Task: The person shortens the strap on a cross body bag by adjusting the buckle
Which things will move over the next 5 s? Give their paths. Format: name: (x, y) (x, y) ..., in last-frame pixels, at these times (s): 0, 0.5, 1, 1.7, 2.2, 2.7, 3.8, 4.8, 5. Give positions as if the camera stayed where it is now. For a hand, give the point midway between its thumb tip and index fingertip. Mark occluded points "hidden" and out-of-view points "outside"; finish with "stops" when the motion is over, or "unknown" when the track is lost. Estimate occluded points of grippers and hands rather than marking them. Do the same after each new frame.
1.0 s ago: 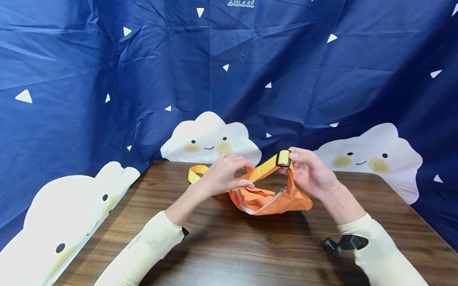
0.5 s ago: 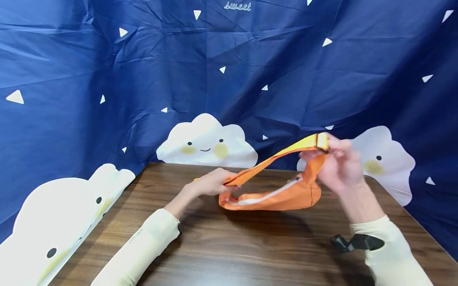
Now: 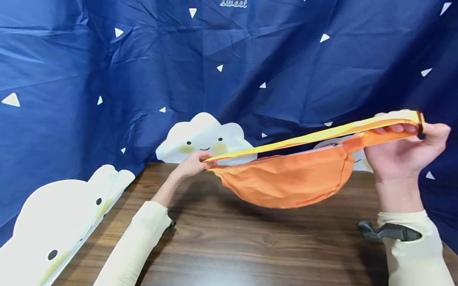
orange cross body bag: (288, 176) (273, 203) (273, 215) (272, 214) (272, 214) (265, 211) (259, 211) stops
left hand: (220, 165) (223, 182) (267, 172) (265, 181) (265, 179) (258, 169) (262, 176) (263, 181) (269, 176)
right hand: (414, 127) (328, 133) (270, 171) (272, 169) (272, 176) (275, 170) (270, 175) (282, 162) (283, 163)

